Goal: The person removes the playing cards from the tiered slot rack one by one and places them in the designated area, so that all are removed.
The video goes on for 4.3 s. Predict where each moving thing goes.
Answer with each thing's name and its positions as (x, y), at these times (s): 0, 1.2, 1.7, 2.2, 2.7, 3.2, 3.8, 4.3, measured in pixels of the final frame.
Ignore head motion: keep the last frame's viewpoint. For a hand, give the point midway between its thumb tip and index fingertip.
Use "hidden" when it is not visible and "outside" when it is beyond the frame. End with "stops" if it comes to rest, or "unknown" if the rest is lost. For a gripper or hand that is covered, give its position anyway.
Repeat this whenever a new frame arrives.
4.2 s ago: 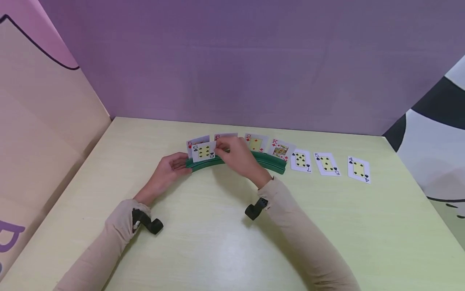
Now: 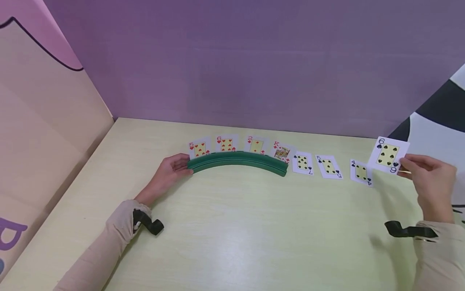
six of spades playing card: (387, 155) (390, 177) (392, 179) (390, 181) stops
right hand: (400, 156) (407, 176) (407, 177) unknown

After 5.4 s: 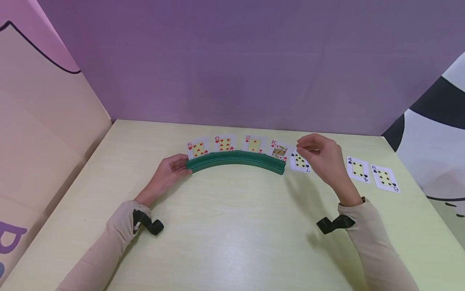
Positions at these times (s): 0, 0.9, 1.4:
right hand: (304, 147) (297, 156) (297, 155)

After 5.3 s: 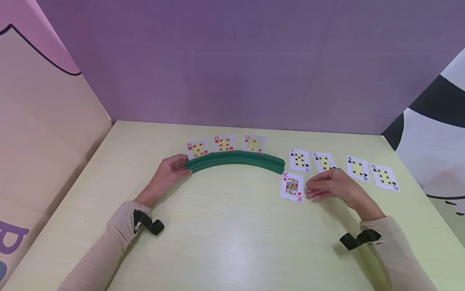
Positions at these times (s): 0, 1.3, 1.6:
right hand: (313, 183) (309, 173) (304, 166)

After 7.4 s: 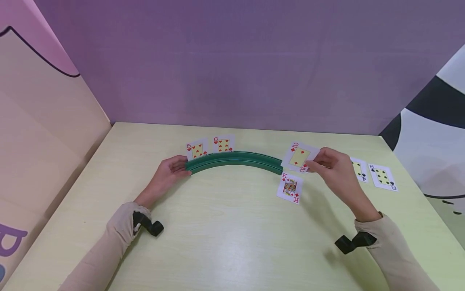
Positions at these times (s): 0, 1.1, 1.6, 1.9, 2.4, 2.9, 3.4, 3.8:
two of diamonds playing card: hidden (323, 182) (325, 191) (324, 191) (325, 192) (321, 192) stops

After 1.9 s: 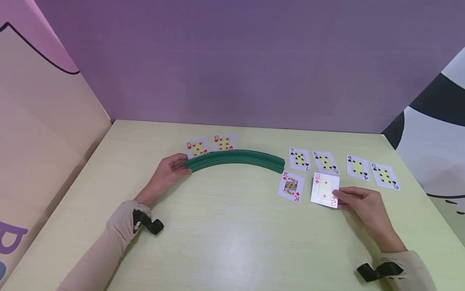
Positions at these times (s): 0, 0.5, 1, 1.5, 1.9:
right hand: (338, 190) (347, 189) (348, 190) (349, 186) (338, 176)

